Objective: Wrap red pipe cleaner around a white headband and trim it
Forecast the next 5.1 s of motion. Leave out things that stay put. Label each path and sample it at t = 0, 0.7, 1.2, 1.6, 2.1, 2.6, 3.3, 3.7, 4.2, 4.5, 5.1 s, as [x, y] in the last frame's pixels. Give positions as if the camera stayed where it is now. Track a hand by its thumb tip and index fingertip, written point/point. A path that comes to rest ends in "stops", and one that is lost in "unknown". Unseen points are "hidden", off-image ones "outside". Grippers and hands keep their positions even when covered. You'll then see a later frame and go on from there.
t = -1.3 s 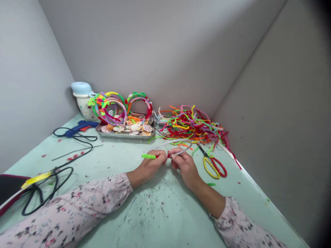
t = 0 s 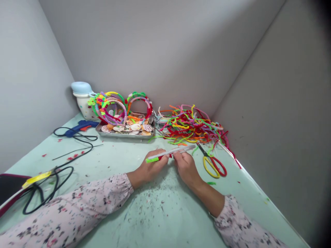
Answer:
white headband with green tip: [180, 149] [180, 153] [181, 153] [181, 155] [179, 151] [180, 149] [183, 145] [182, 145] [183, 146] [183, 145] [183, 134]
right hand: [176, 151]/[172, 158] [174, 152]/[174, 160] [175, 153]/[178, 164] [175, 153]/[176, 162] [175, 152]/[173, 163] [178, 150]/[172, 156] [177, 149]/[171, 156] [176, 150]/[171, 156] [177, 149]/[171, 155] [177, 149]/[171, 155] [170, 157]/[168, 153]

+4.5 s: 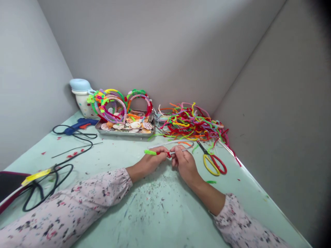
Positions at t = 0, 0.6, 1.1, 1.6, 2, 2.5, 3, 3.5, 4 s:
white headband with green tip: [183, 143] [183, 131] [182, 129] [183, 130] [184, 130] [184, 130] [185, 133] [182, 148] [195, 153]
left hand: [167, 155]/[169, 159] [163, 150]/[160, 156] [164, 150]/[160, 157] [164, 151]/[161, 157] [164, 151]/[161, 157] [165, 150]/[161, 157] [166, 149]/[164, 158] [168, 152]/[168, 159] [168, 152]/[167, 157]
right hand: [177, 147]/[171, 152] [170, 154]/[168, 150] [169, 152]/[168, 152] [168, 152]/[167, 152] [168, 152]/[168, 153] [169, 152]/[168, 153] stops

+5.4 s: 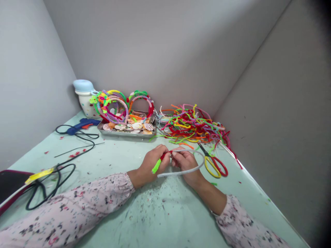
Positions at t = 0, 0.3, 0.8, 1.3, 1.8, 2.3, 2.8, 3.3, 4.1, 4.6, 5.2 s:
white headband with green tip: [198, 156] [198, 155] [200, 160] [200, 161] [184, 149] [188, 141] [182, 148] [193, 165] [178, 185] [181, 193] [180, 189]
red pipe cleaner: [165, 154] [166, 154] [167, 155] [167, 157] [171, 156] [170, 156] [164, 154] [164, 152] [165, 152] [163, 162] [167, 160]
right hand: [173, 152]/[171, 155] [173, 152]/[170, 156] [173, 153]/[173, 157] [174, 152]/[174, 159] [175, 153]/[173, 150] [172, 155]/[171, 153] [171, 153]/[169, 155] [173, 152]/[170, 151] [213, 163]/[207, 154] [212, 161]/[204, 152] [211, 166]/[201, 154]

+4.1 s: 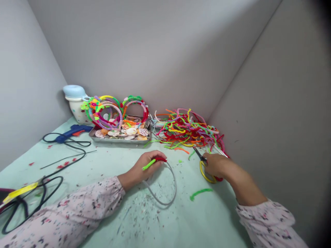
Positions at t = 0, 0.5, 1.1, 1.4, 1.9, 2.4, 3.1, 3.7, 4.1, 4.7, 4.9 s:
white headband with green tip: [174, 193] [177, 202] [177, 197] stops
red pipe cleaner: [160, 158] [158, 168] [162, 166] stops
red and yellow handled scissors: [205, 165] [203, 164] [203, 169] [184, 173] [185, 179] stops
left hand: [163, 162]/[167, 160] [162, 163]/[166, 164] [161, 166]/[162, 163] [160, 165]/[160, 162] [159, 165]/[159, 161] [159, 165]/[160, 163] stops
right hand: [209, 167]/[203, 158] [208, 165]/[200, 156] [207, 170]/[197, 159] [190, 178]/[179, 164] [192, 185]/[182, 172] [189, 185]/[180, 173] stops

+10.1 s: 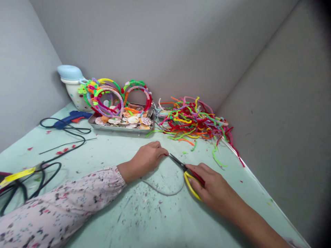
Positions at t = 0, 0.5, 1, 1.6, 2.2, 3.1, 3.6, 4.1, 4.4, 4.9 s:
red and yellow handled scissors: [188, 172] [188, 173] [185, 174] [184, 174] [181, 173] [183, 175] stops
right hand: [193, 178]/[184, 167] [192, 179]/[184, 167] [189, 179]/[182, 168] [189, 180]/[182, 168] [187, 183]/[181, 169] [188, 181]/[181, 169] stops

